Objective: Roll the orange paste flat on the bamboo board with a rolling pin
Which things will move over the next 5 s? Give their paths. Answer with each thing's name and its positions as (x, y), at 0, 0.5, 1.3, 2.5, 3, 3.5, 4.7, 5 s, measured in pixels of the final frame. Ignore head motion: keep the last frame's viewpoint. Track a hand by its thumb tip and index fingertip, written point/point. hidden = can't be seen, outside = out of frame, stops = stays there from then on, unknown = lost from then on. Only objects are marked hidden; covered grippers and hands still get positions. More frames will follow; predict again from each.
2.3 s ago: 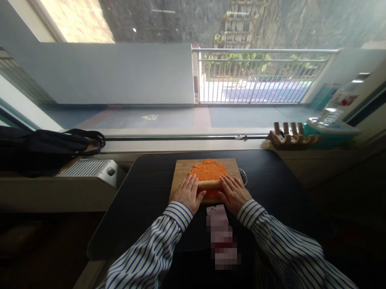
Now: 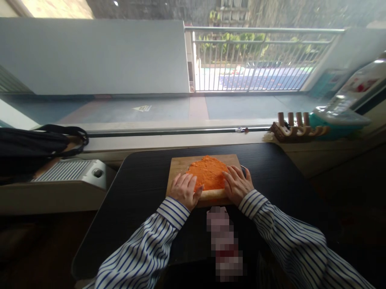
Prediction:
wooden rolling pin: (212, 194) (211, 194) (211, 186) (211, 180) (211, 178) (212, 187) stops
left hand: (202, 187)/(198, 178) (201, 184)/(195, 173) (202, 173)/(196, 162) (204, 165)/(195, 155) (203, 162)/(194, 154) (206, 181)/(196, 167) (202, 173)/(195, 163) (205, 181)/(197, 166)
right hand: (226, 180)/(223, 172) (222, 184)/(222, 172) (221, 171)/(219, 163) (220, 160)/(218, 155) (219, 158)/(218, 153) (220, 176)/(221, 167) (219, 173)/(218, 164) (220, 173)/(218, 164)

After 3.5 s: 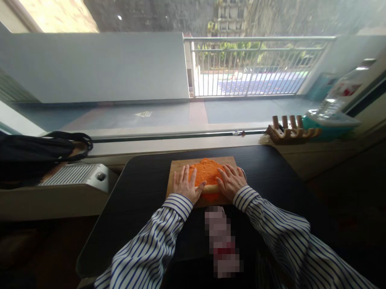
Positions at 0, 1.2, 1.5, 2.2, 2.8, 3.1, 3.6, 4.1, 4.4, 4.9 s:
wooden rolling pin: (210, 188) (208, 186) (209, 186) (205, 176) (208, 182) (206, 176) (210, 187) (207, 178) (208, 182) (209, 188)
left hand: (204, 182)/(194, 169) (201, 175)/(194, 165) (203, 182)/(195, 168) (197, 162)/(191, 155) (201, 174)/(194, 164) (198, 163)/(192, 156) (203, 180)/(196, 168) (199, 164)/(194, 157) (201, 171)/(195, 163) (203, 186)/(198, 175)
right hand: (217, 178)/(218, 169) (216, 175)/(215, 166) (218, 174)/(216, 167) (214, 157)/(213, 154) (217, 169)/(215, 161) (215, 159)/(214, 153) (219, 176)/(218, 167) (216, 162)/(214, 154) (218, 169)/(215, 159) (218, 180)/(218, 172)

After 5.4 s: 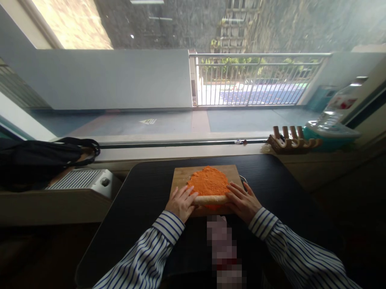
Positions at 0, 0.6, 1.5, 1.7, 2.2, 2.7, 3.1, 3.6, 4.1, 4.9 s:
wooden rolling pin: (211, 200) (212, 187) (213, 184) (212, 189) (212, 181) (210, 179) (212, 187) (211, 179) (210, 177) (212, 186)
left hand: (192, 205)/(198, 194) (203, 190)/(201, 178) (204, 180)/(200, 170) (205, 191)/(200, 177) (205, 173)/(198, 166) (203, 168)/(198, 163) (204, 183)/(199, 171) (203, 168)/(197, 163) (203, 164)/(197, 160) (206, 183)/(198, 172)
right hand: (228, 203)/(225, 195) (226, 183)/(225, 179) (224, 176)/(224, 168) (226, 187)/(225, 175) (222, 171)/(222, 165) (220, 167)/(220, 162) (223, 181)/(223, 173) (220, 166)/(218, 160) (219, 163)/(217, 158) (222, 182)/(222, 173)

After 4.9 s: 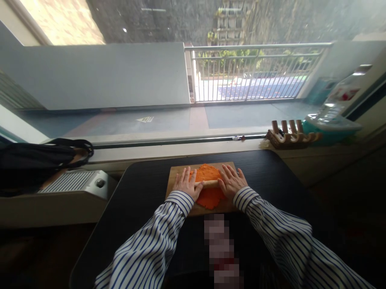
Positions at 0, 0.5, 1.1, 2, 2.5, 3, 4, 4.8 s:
wooden rolling pin: (209, 184) (210, 183) (207, 174) (208, 181) (208, 187) (198, 180) (198, 176) (196, 173)
left hand: (203, 181)/(194, 170) (203, 179)/(195, 169) (199, 161)/(193, 157) (203, 177)/(194, 167) (198, 193)/(197, 181) (189, 185)/(185, 176) (189, 176)/(182, 167) (187, 169)/(181, 163)
right hand: (219, 179)/(219, 170) (218, 177)/(219, 167) (214, 158)/(213, 153) (217, 175)/(218, 165) (223, 189)/(218, 181) (208, 178)/(205, 171) (205, 167)/(205, 160) (202, 161)/(201, 157)

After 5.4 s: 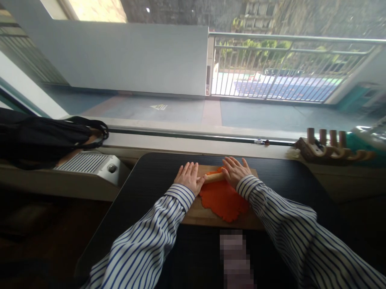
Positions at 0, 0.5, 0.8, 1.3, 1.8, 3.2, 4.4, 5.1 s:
wooden rolling pin: (213, 177) (210, 173) (212, 177) (214, 179) (211, 172) (215, 190) (223, 178) (221, 170)
left hand: (205, 176)/(196, 164) (202, 166)/(196, 160) (204, 172)/(196, 163) (206, 179)/(197, 166) (203, 163)/(196, 158) (205, 199)/(198, 184) (218, 171)/(211, 161) (216, 157)/(210, 152)
right hand: (223, 168)/(222, 160) (219, 160)/(218, 155) (222, 166)/(222, 160) (225, 172)/(224, 163) (219, 160)/(218, 155) (232, 197)/(229, 181) (234, 172)/(233, 165) (232, 159)/(229, 158)

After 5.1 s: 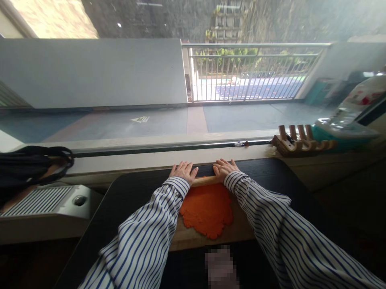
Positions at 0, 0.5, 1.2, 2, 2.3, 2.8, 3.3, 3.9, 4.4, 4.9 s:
wooden rolling pin: (204, 181) (206, 183) (206, 182) (209, 199) (211, 208) (208, 190) (206, 185) (209, 198) (213, 210) (211, 208)
left hand: (197, 168)/(192, 163) (198, 173)/(193, 167) (199, 174)/(193, 168) (203, 207)/(194, 190) (205, 226)/(195, 200) (200, 186)/(192, 176) (199, 176)/(191, 171) (201, 201)/(196, 188) (200, 222)/(198, 204) (193, 199)/(188, 188)
right hand: (214, 167)/(212, 166) (215, 171)/(214, 166) (215, 171)/(212, 166) (224, 205)/(221, 190) (229, 220)/(225, 201) (217, 184)/(217, 174) (213, 173)/(214, 168) (222, 198)/(221, 185) (231, 220)/(227, 201) (226, 194)/(223, 189)

